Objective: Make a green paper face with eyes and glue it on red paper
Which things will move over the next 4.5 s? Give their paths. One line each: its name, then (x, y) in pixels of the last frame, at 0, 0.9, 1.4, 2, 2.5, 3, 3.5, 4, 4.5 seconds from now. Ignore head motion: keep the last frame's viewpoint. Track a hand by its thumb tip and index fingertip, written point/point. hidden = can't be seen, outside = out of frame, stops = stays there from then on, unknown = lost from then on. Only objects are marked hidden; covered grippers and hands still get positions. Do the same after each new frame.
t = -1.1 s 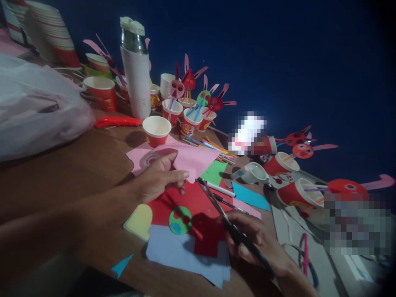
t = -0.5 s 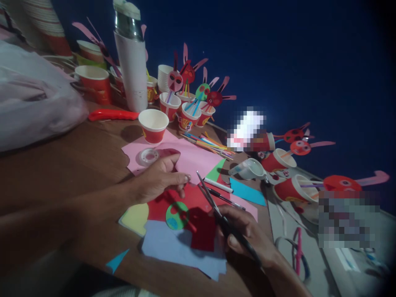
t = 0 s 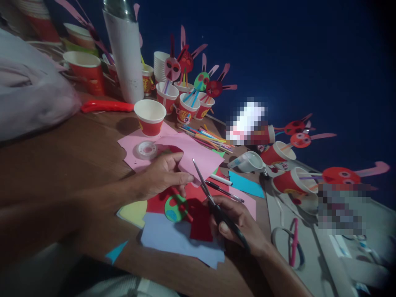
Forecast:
left hand: (197, 179)/(192, 173) (201, 178)/(193, 181) (198, 181)/(191, 195) (197, 182)/(192, 194) (197, 183)/(196, 191) (195, 176)/(189, 187) (193, 175)/(188, 187) (194, 176)/(187, 188) (193, 172)/(188, 187)
right hand: (219, 227)/(206, 208) (213, 221)/(207, 200) (210, 224)/(202, 206) (209, 228)/(202, 206) (211, 225)/(202, 208) stops

